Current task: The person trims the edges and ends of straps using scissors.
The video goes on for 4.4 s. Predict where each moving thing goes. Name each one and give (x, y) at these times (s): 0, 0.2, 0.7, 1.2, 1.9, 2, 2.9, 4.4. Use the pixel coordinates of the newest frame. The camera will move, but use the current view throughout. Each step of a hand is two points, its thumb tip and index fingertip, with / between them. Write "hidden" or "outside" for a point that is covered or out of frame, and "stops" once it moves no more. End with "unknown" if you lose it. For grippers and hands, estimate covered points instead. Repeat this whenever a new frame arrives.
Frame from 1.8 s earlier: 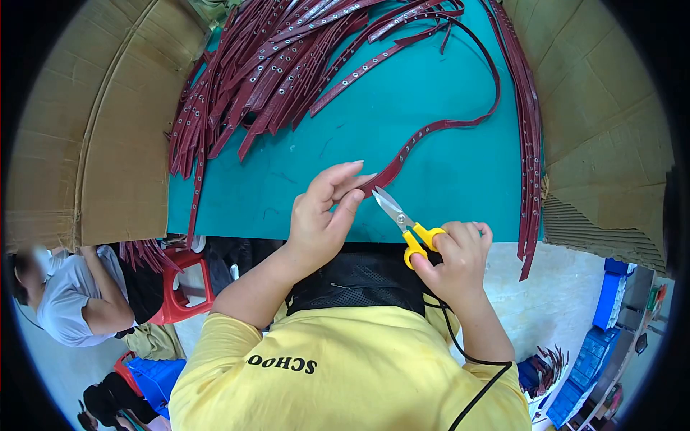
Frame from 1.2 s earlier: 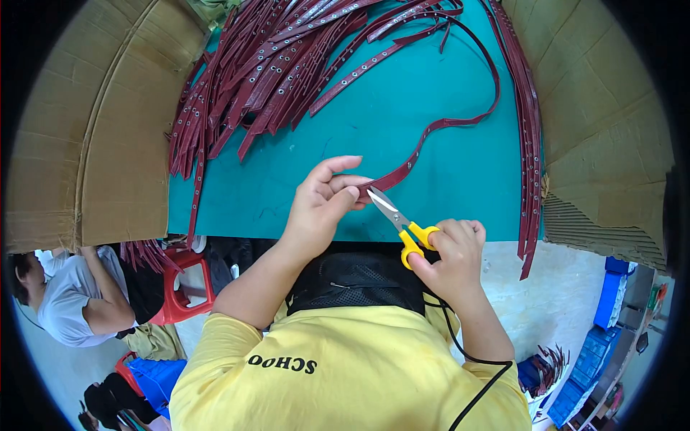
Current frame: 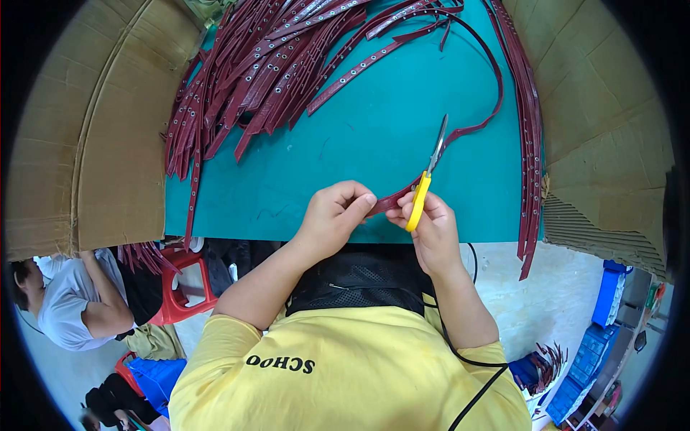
yellow-handled scissors: (428, 173) (428, 177) (396, 226) (392, 229) (400, 222) (398, 222) (412, 224) (476, 169)
maroon strap with eyelets: (485, 124) (489, 129) (483, 120) (487, 121) (489, 121) (489, 120) (477, 113) (455, 131)
left hand: (371, 199)/(371, 205) (366, 192)/(367, 196) (340, 185)/(344, 187) (347, 190)/(349, 194) (345, 184)/(348, 189) (342, 182)/(347, 181) (339, 201)/(339, 168) (355, 265)/(358, 242)
right hand: (405, 204)/(400, 202) (405, 209)/(401, 207) (410, 263)/(423, 243) (413, 263)/(427, 248) (414, 256)/(426, 246) (413, 260)/(425, 246) (423, 260)/(439, 246) (456, 196)/(435, 191)

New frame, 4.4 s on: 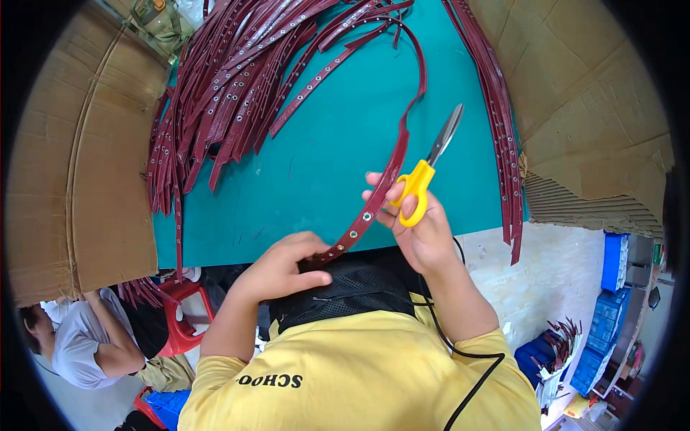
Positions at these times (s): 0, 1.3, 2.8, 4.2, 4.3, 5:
yellow-handled scissors: (428, 165) (457, 164) (477, 182) (437, 204) (439, 202) (505, 180)
maroon strap with eyelets: (404, 129) (357, 229) (280, 285) (268, 276) stops
left hand: (328, 276)/(329, 254) (294, 307)/(295, 298) (302, 277)/(313, 284) (292, 254)/(291, 260) (296, 259)/(298, 262) (276, 274)/(282, 276)
right hand: (410, 196)/(389, 194) (436, 183)/(398, 160) (448, 201)/(405, 164) (379, 222)/(371, 193) (383, 218)/(375, 188) (455, 175)/(447, 146)

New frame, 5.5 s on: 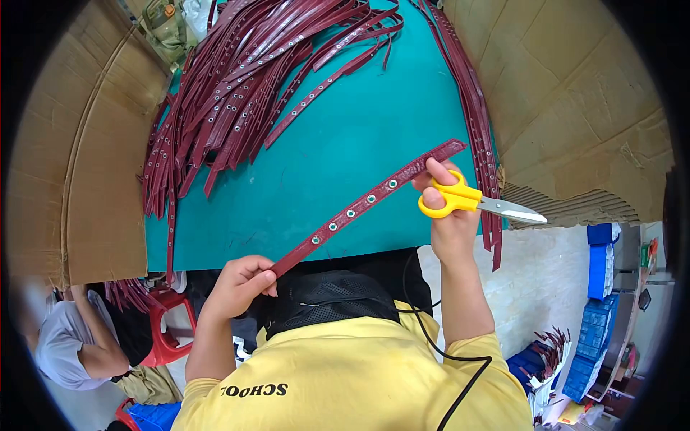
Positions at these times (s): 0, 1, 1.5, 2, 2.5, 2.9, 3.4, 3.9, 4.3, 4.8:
yellow-handled scissors: (478, 201) (442, 178) (503, 136) (500, 109) (466, 93) (430, 88) (461, 67) (468, 146) (459, 158) (374, 180)
maroon strap with eyelets: (266, 277) (349, 214) (368, 203) (367, 189) (410, 180) (434, 165) (447, 109) (459, 109) (459, 98) (459, 98)
left hand: (273, 273)/(275, 277) (332, 242)/(353, 225) (296, 291)/(318, 270) (266, 290)/(288, 266) (305, 277)/(324, 251) (334, 270)/(353, 248) (427, 176)/(422, 160) (453, 199)/(456, 188) (283, 138)/(276, 132) (281, 172)/(288, 175)
right hand: (427, 191)/(428, 163) (408, 195)/(378, 169) (474, 131)/(449, 111) (480, 103)/(464, 92) (452, 102)/(440, 102) (434, 104)/(431, 113) (458, 81)/(455, 87) (465, 164)/(460, 162) (451, 172)/(444, 164) (358, 208)/(347, 210)

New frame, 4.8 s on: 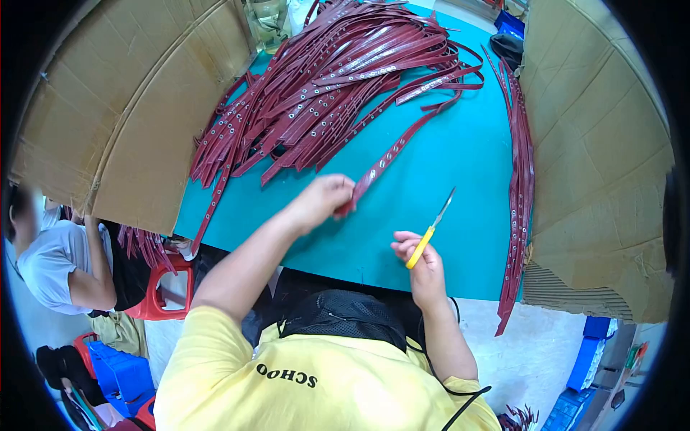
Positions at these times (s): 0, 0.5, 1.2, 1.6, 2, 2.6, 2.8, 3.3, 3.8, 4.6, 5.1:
yellow-handled scissors: (431, 228) (413, 251) (427, 257) (431, 250) (429, 251) (385, 275) (375, 287) (419, 246) (321, 314) (438, 221) (456, 242)
maroon strap with eyelets: (444, 106) (433, 114) (432, 130) (431, 130) (431, 131) (405, 156) (399, 164) (391, 239) (327, 270) (316, 310) (300, 319)
left hand: (351, 193)/(356, 197) (345, 284)/(356, 270) (349, 290)/(371, 271) (361, 282)/(374, 276) (360, 305)/(368, 305) (376, 240)/(384, 239) (380, 227)/(392, 223) (313, 344)/(326, 334) (342, 213)/(351, 227) (358, 293)/(366, 299) (348, 315)/(362, 306)
right hand: (410, 248)/(399, 247) (372, 267)/(368, 262) (385, 267)/(387, 255) (392, 262)/(389, 258) (392, 262)/(389, 257) (354, 290)/(360, 284) (344, 307)/(346, 300) (375, 265)/(375, 262) (328, 329)/(323, 325) (400, 237)/(395, 233) (409, 252)/(407, 246)

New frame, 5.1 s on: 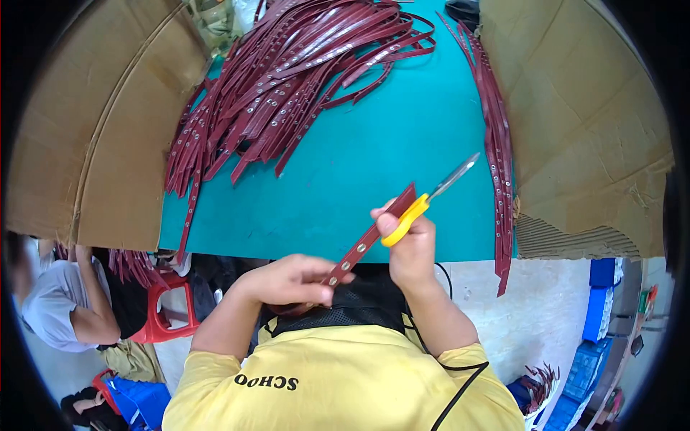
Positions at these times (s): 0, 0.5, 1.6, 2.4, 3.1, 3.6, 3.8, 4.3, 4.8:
yellow-handled scissors: (427, 199) (460, 197) (392, 233) (393, 239) (394, 235) (387, 237) (399, 227) (380, 240) (376, 240)
maroon strap with eyelets: (291, 309) (297, 291) (283, 284) (279, 282) (278, 271) (282, 276) stops
left hand: (330, 294)/(345, 284) (342, 264)/(359, 255) (326, 239)/(339, 205) (322, 247)/(340, 217) (317, 232)/(336, 212) (323, 238)/(341, 214) stops
right hand: (379, 217)/(376, 212) (416, 208)/(413, 209) (404, 254)/(420, 245) (409, 259)/(425, 251) (407, 256)/(423, 248) (400, 259)/(416, 253) (406, 251)/(421, 247) (395, 264)/(412, 259) (393, 265)/(409, 257)

